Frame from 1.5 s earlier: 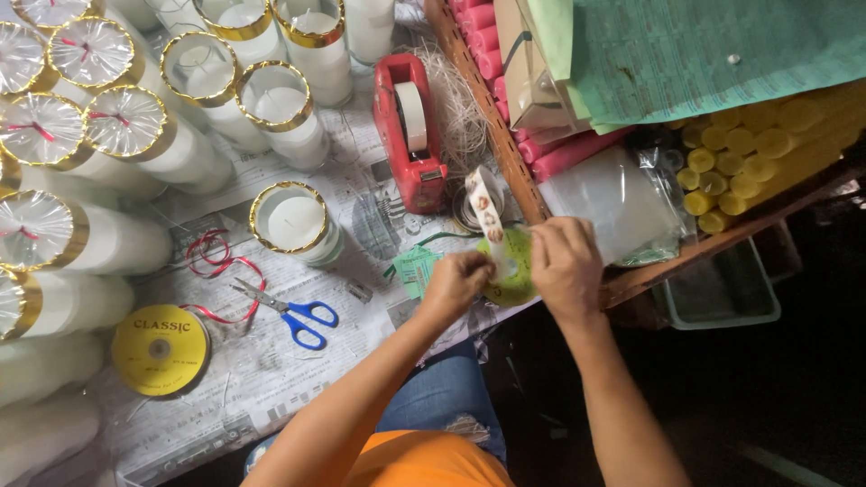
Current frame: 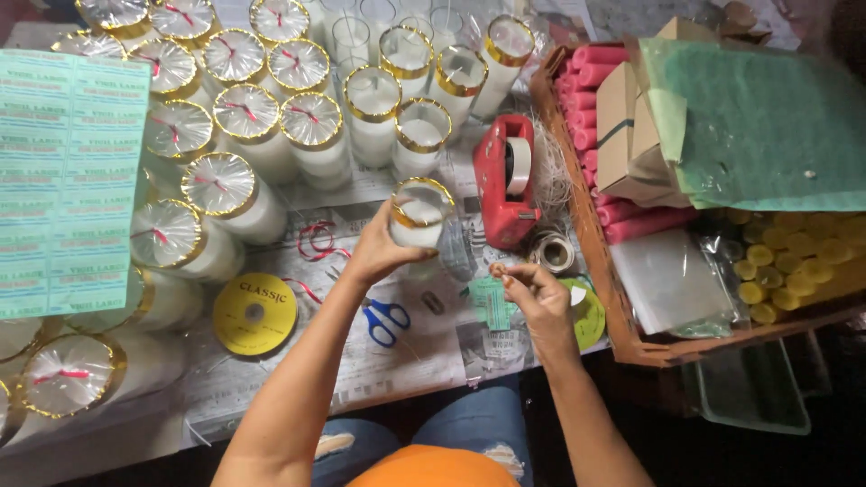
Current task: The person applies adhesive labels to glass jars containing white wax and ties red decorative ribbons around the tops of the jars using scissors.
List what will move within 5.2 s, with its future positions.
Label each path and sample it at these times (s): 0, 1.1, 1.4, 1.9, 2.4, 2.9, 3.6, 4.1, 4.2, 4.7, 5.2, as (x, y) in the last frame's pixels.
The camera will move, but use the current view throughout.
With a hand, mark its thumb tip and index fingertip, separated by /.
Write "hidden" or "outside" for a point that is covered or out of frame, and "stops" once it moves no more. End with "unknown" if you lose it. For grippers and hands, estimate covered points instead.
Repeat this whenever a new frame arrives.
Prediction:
gold-rimmed glass candle jar: (421, 216) (411, 273) (414, 265) (410, 238) stops
clear plastic wrapping sheet: hidden hidden hidden hidden (654, 269) (640, 276) (375, 390) (346, 349) (374, 317) (354, 335) (387, 336)
small picture sticker: (497, 271) (414, 262) hidden hidden hidden hidden hidden hidden hidden hidden hidden
left hand: (440, 256)/(413, 202) (407, 259)/(411, 240) (417, 263)/(413, 221) (410, 271)/(390, 206) (388, 286)/(377, 257) (377, 311)/(380, 299) (329, 238)/(373, 271) (343, 311)/(326, 319) (363, 327)/(350, 337) (300, 313)/(315, 319) (379, 349)/(373, 337)
right hand: (504, 280)/(504, 272) (418, 262)/(424, 261) (422, 265)/(440, 227) (407, 272)/(432, 215) (665, 277)/(693, 266) (645, 274)/(639, 271) (410, 426)/(397, 414) (370, 374)/(368, 340) (360, 338)/(360, 321) (381, 323)/(399, 331) (398, 297)/(405, 312)

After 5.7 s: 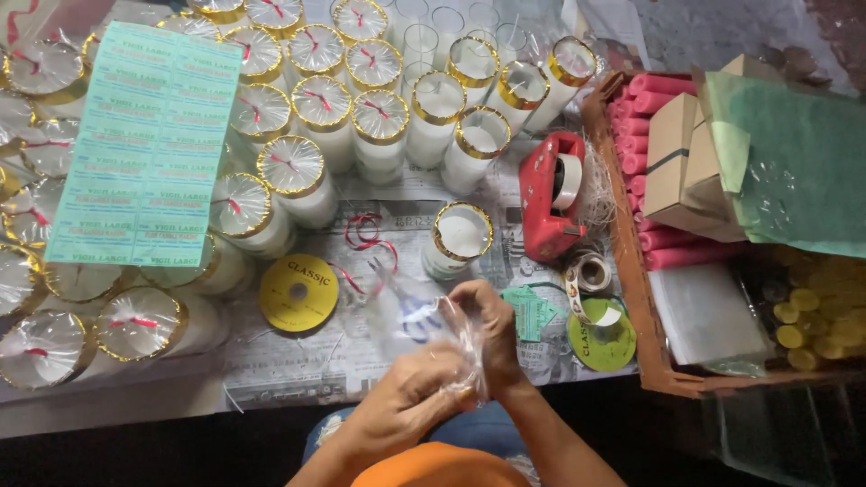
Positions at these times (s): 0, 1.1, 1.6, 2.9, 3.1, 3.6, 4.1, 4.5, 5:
gold-rimmed glass candle jar: (457, 239) (457, 239) (457, 239) (457, 239) (457, 239) (465, 242) (490, 224) (482, 242) (475, 244)
clear plastic wrapping sheet: (440, 329) (463, 340) (477, 308) (405, 264) (385, 252) (407, 210) (448, 245) (436, 249) (440, 246)
left hand: (468, 389)/(474, 405) (480, 391)/(479, 398) (434, 350)/(457, 339) (360, 293)/(382, 270) (357, 278)/(366, 259) (369, 226)/(383, 211) (447, 250)/(447, 228) (444, 262)/(441, 230) (446, 266)/(447, 214)
right hand: (446, 302)/(452, 303) (438, 300)/(446, 299) (507, 289)/(493, 265) (477, 96)/(489, 110) (475, 130)/(486, 132) (460, 255)/(487, 198) (510, 238)/(559, 217) (487, 255)/(537, 224) (471, 266)/(520, 219)

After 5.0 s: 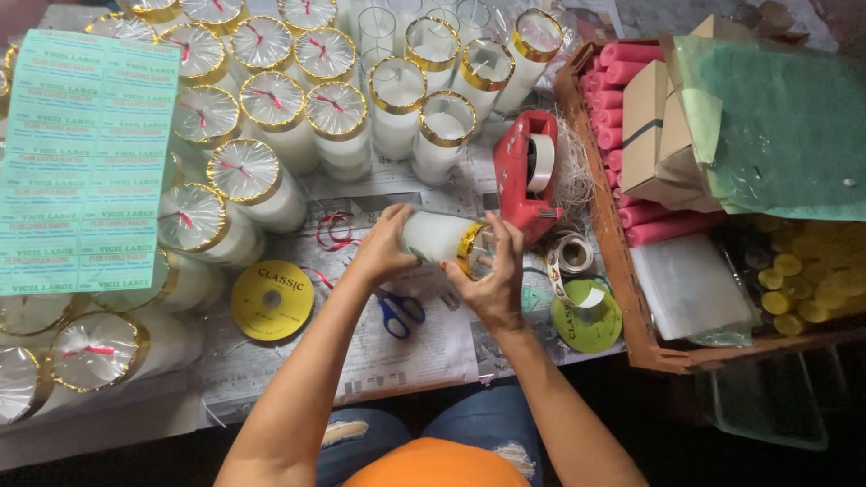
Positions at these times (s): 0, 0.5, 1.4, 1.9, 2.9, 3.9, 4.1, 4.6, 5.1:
gold-rimmed glass candle jar: (447, 241) (429, 223) (427, 216) (427, 216) hidden (428, 227) (435, 239) (430, 250) (430, 250)
clear plastic wrapping sheet: (413, 243) (408, 244) (432, 231) (431, 182) (517, 165) (426, 229) (419, 239) (409, 251) (409, 251)
left hand: (421, 265)/(418, 210) (393, 239)/(382, 210) (393, 221)/(395, 213) (372, 165)/(372, 148) (530, 190)/(463, 171) (388, 171)/(391, 200) (331, 206)/(345, 226) (302, 229)/(314, 241) (323, 277)/(324, 250)
right hand: (443, 264)/(489, 211) (421, 224)/(446, 174) (467, 212)/(466, 204) (496, 164)/(499, 152) (560, 153)/(558, 151) (506, 237)/(499, 238) (520, 233)/(516, 234) (513, 245)/(512, 244) (512, 243)/(511, 241)

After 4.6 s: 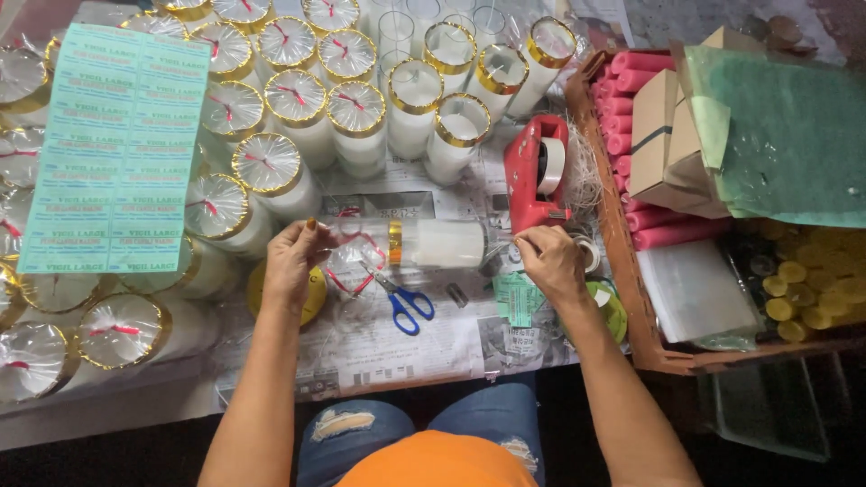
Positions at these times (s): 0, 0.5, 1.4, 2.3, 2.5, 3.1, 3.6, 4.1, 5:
clear plastic wrapping sheet: (417, 243) (416, 244) (432, 243) (431, 248) (431, 248) (436, 246) (429, 238) (428, 229) (426, 231)
left hand: (315, 218)/(325, 230) (333, 266)/(334, 240) (417, 236)/(408, 238) (407, 246)/(397, 244) (408, 243)/(394, 245) (404, 241)/(425, 239) (392, 268)/(412, 221) (389, 262)/(408, 212) (386, 244)/(409, 215)
right hand: (518, 241)/(516, 241) (517, 239)/(516, 238) (502, 251)/(507, 222) (479, 246)/(485, 243) (484, 243)/(487, 242) (505, 229)/(502, 238) (565, 213)/(566, 210) (564, 226)/(563, 228) (453, 211)/(461, 203)

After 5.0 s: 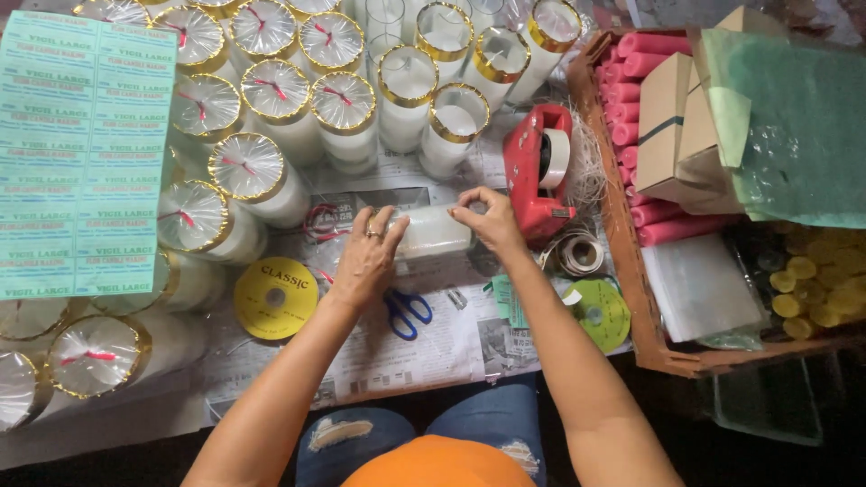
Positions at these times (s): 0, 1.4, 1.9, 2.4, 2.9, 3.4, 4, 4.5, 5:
gold-rimmed glass candle jar: (429, 233) (430, 229) (408, 239) (407, 238) (434, 230) (441, 214) (423, 227) (423, 221) (433, 222)
clear plastic wrapping sheet: (424, 234) (426, 230) (404, 239) (404, 238) (430, 233) (441, 211) (423, 224) (423, 219) (433, 219)
left hand: (382, 249)/(405, 219) (385, 264)/(402, 216) (383, 272)/(383, 216) (380, 268)/(386, 216) (452, 210)/(424, 208) (405, 183)/(433, 182) (434, 196)/(436, 182) (438, 227)/(435, 202) (441, 223)/(434, 203)
right hand: (452, 212)/(460, 203) (530, 243)/(528, 243) (401, 231)/(400, 222) (400, 204)/(407, 195) (421, 256)/(430, 258) (413, 250)/(455, 206) (421, 240)/(427, 226) (443, 207)/(437, 206) (564, 204)/(562, 204)

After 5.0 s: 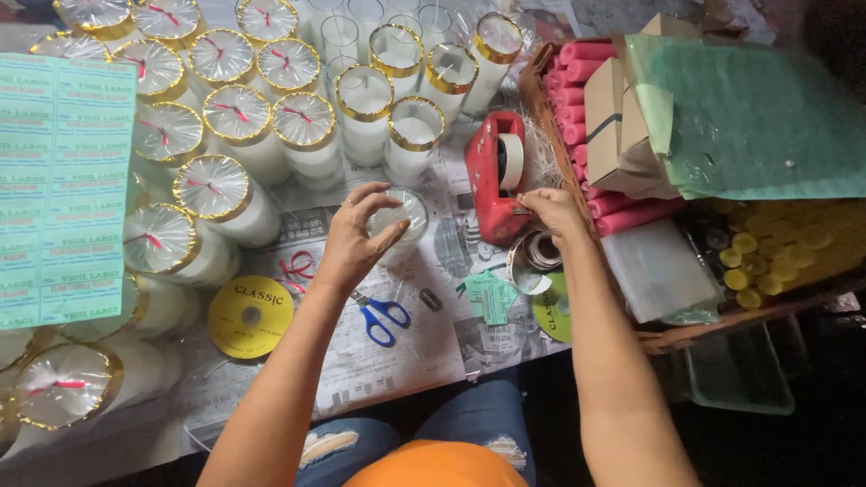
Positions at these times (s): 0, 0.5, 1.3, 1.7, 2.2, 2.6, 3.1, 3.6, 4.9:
left hand: (407, 223)/(399, 205) (408, 219)/(398, 205) (394, 214)/(393, 214) (395, 214)/(393, 217) (396, 213)/(391, 217) (397, 215)/(394, 217) (359, 209)/(371, 189) (366, 244)/(361, 239) (410, 233)/(405, 193)
right hand: (524, 200)/(523, 201) (511, 231)/(510, 234) (403, 216)/(413, 204) (453, 173)/(452, 173) (533, 197)/(531, 198) (492, 244)/(489, 249) (390, 225)/(396, 214) (392, 188)/(385, 185) (404, 259)/(410, 182)

